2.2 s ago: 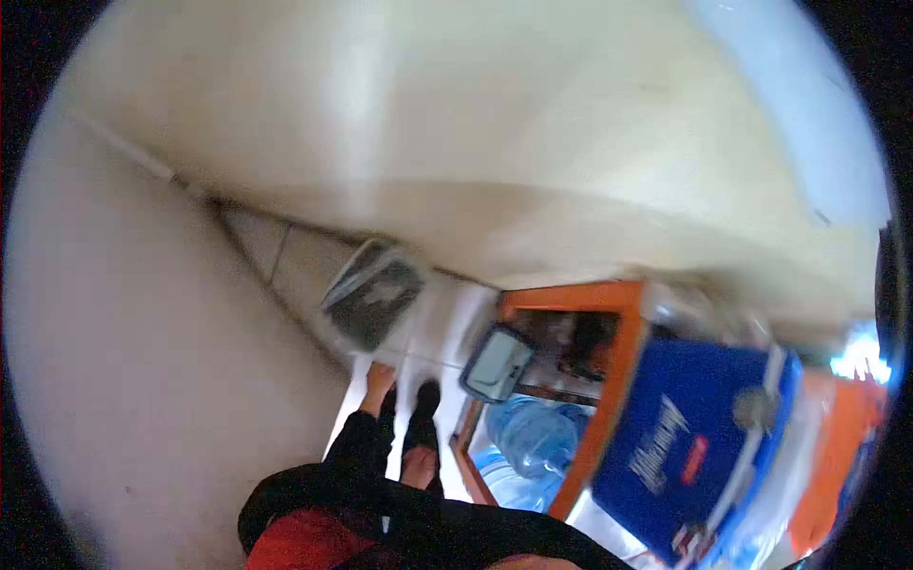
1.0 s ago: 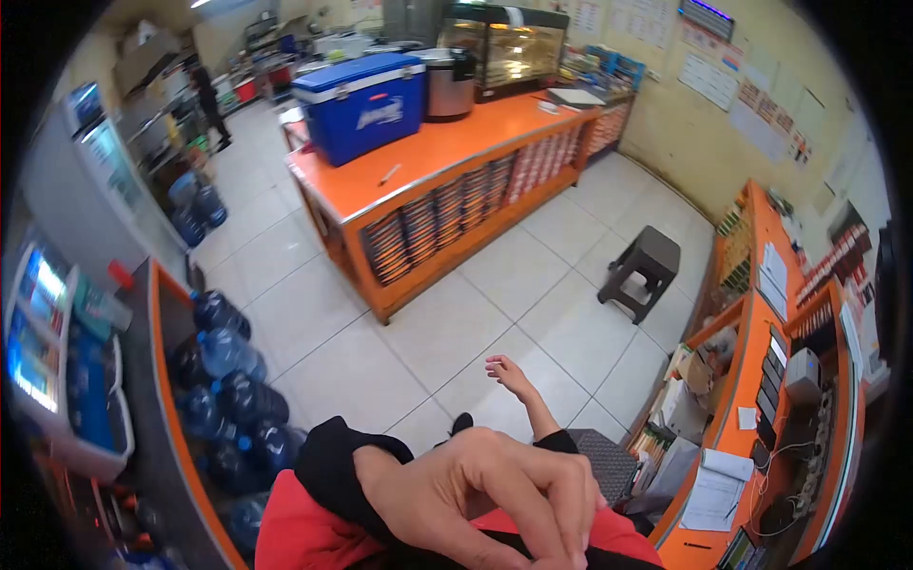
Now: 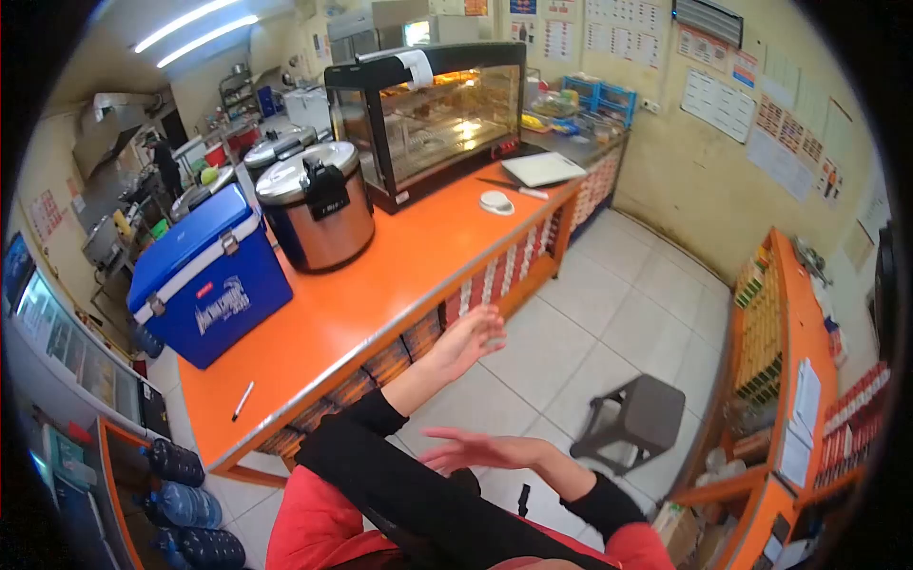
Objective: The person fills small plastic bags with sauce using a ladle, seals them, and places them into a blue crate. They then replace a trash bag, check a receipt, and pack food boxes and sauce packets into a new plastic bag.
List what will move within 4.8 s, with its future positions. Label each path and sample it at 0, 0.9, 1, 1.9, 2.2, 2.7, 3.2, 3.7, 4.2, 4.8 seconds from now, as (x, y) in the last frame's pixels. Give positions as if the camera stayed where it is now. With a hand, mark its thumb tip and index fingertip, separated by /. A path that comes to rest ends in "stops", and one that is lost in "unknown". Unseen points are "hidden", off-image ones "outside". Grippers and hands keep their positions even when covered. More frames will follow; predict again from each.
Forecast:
white printed order slip: (417, 68) (415, 68) (414, 68) (591, 117) (640, 138) (689, 157) (715, 177) (739, 194) (744, 198) (724, 185)
closed white and yellow food box: hidden hidden hidden hidden hidden (755, 279) (755, 279) (755, 279) (758, 280) (754, 260)
left hand: (490, 317)/(495, 313) (402, 59)/(384, 61) (396, 62)/(384, 61) (584, 118)/(585, 114) (643, 132)/(644, 137) (692, 152)/(693, 158) (718, 172)/(721, 180) (740, 189)/(742, 195) (744, 195)/(743, 200) (725, 183)/(723, 187)
right hand: (477, 433)/(420, 435) (585, 225)/(579, 230) (579, 212)/(573, 216) (593, 118)/(599, 115) (643, 141)/(649, 136) (694, 159)/(696, 156) (716, 179)/(721, 182) (745, 252)/(747, 252) (751, 272)/(756, 268) (749, 254)/(751, 254)

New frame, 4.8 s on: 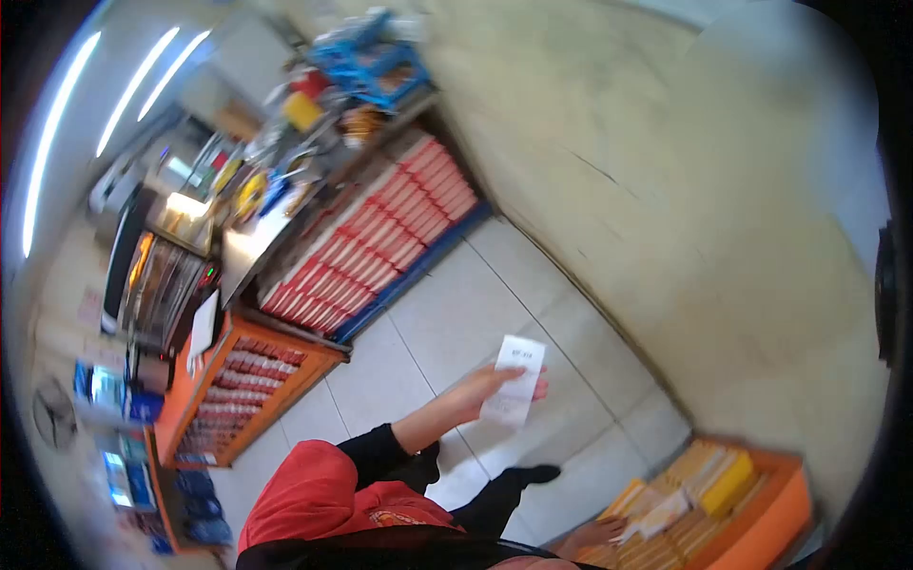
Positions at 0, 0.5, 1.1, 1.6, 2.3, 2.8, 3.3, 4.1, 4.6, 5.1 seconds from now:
white printed order slip: (514, 380) (272, 322) (219, 294) (220, 278) (212, 281) (258, 273) (259, 256) (252, 263) (233, 275) (216, 287)
closed white and yellow food box: (659, 513) (307, 283) (228, 253) (229, 248) (229, 248) (234, 249) (244, 231) stops
small yellow carton with open white flap: hidden hidden hidden hidden hidden hidden hidden (312, 96) (307, 71) (200, 197)
left hand: (526, 369)/(539, 368) (237, 312)/(246, 310) (192, 280)/(199, 277) (194, 265)/(201, 263) (192, 266)/(198, 263) (226, 263)/(227, 248) (234, 246)/(232, 230) (234, 245)/(230, 236) (223, 237)/(223, 234) (196, 264)/(197, 265)
right hand: (617, 519)/(628, 518) (298, 296)/(299, 290) (215, 260)/(214, 256) (200, 261)/(198, 259) (206, 249)/(207, 247) (232, 243)/(234, 232) (247, 146)/(248, 142) (305, 96)/(312, 92) (300, 73)/(301, 77) (189, 201)/(187, 202)

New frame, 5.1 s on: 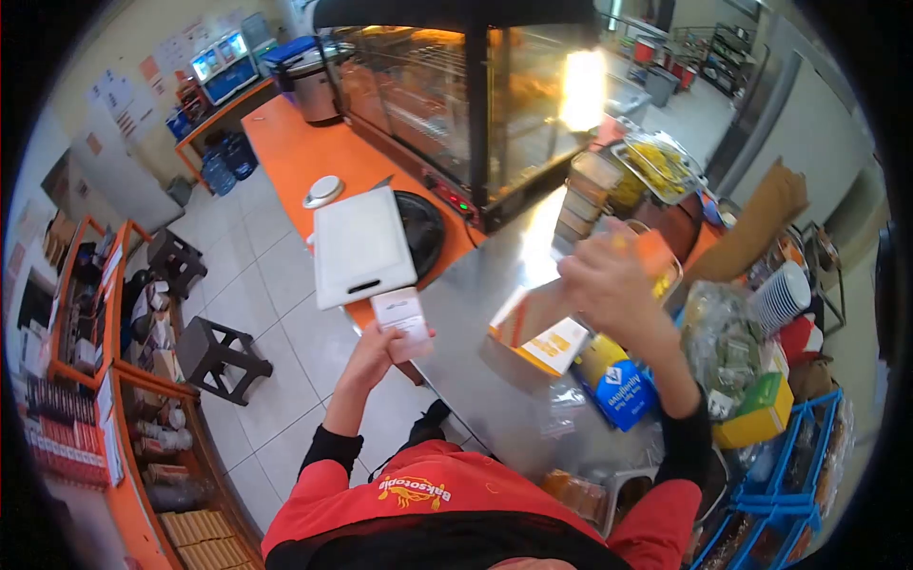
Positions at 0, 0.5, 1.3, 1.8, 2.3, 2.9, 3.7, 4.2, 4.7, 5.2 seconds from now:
white printed order slip: (402, 322) (379, 295) (422, 291) (409, 286) (417, 265) (533, 260) stops
small yellow carton with open white flap: (599, 278) (454, 311) (454, 311) (449, 296) (464, 308) stops
small clear plastic bag: (562, 410) (562, 410) (562, 410) (562, 410) (562, 410) (562, 410) (575, 420) (567, 422) (567, 440) (588, 443)
left hand: (401, 338)/(412, 311) (356, 285)/(365, 285) (414, 275)/(418, 259) (398, 253)/(402, 251) (411, 234)/(416, 234) (528, 230)/(520, 194) (573, 415)/(590, 409) (580, 421)/(582, 417) (581, 455)/(577, 452) (596, 449)/(592, 449)
right hand: (574, 287)/(570, 274) (385, 283)/(384, 267) (421, 285)/(426, 278) (404, 308)/(409, 304) (452, 329)/(458, 322) (439, 342)/(448, 319) (574, 427)/(600, 424) (570, 449)/(588, 445) (575, 454)/(573, 451) (600, 461)/(603, 461)

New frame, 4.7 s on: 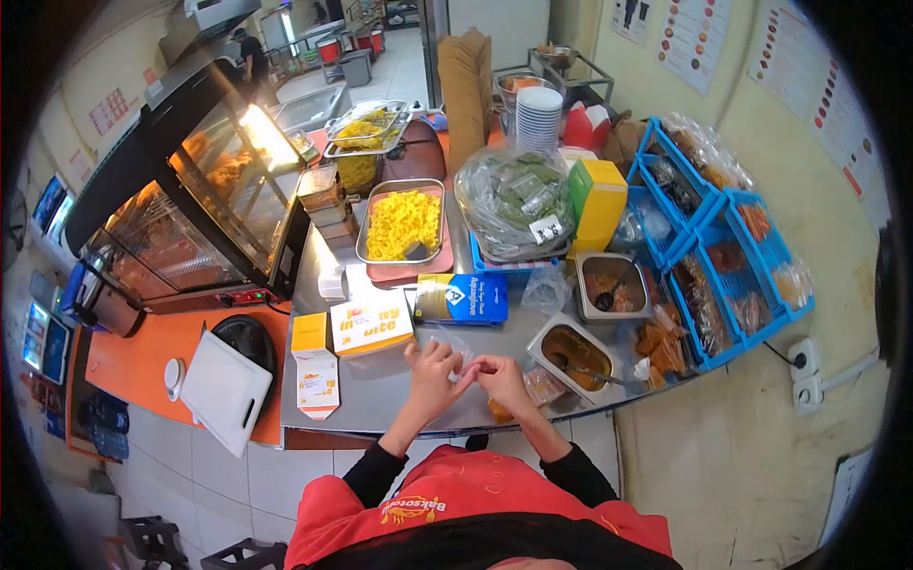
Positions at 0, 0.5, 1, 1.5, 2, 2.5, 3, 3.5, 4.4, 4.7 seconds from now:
small clear plastic bag: (462, 368) (477, 352) (483, 349) (483, 351) (482, 356) (477, 362) (471, 392) (511, 422) (518, 360) (531, 356)
long-handled sauce ladle: (592, 373) (592, 373) (592, 373) (592, 373) (592, 373) (592, 373) (592, 373) (592, 373) (586, 396) (588, 390)
left hand: (466, 365)/(460, 366) (476, 351)/(477, 354) (482, 345)/(480, 349) (481, 345)/(479, 348) (479, 355)/(477, 357) (466, 355)/(465, 353) (476, 350)/(476, 361) (533, 426)/(549, 408) (533, 367)/(541, 354) (541, 364)/(551, 349)
right hand: (469, 369)/(467, 369) (484, 354)/(487, 352) (485, 347)/(492, 351) (486, 342)/(492, 347) (484, 352)/(491, 358) (487, 349)/(497, 358) (494, 369)/(489, 367) (522, 430)/(511, 410) (607, 412)/(597, 409) (626, 411)/(610, 404)

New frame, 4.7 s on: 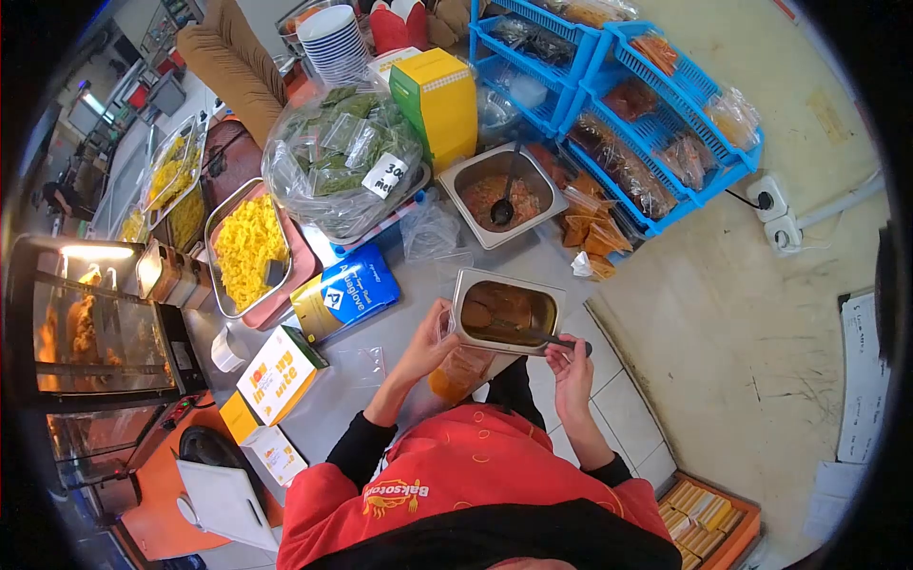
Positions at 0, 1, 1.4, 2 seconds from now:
small clear plastic bag: (445, 323) (456, 290) (468, 289) (469, 293)
long-handled sauce ladle: (528, 333) (555, 286) (551, 281) (559, 291)
left hand: (458, 338)/(461, 316) (473, 302)/(441, 263) (497, 296)/(463, 256) (496, 293)/(467, 262)
right hand: (584, 341)/(562, 337) (644, 306)/(621, 301) (655, 306)/(624, 298) (663, 332)/(626, 318)

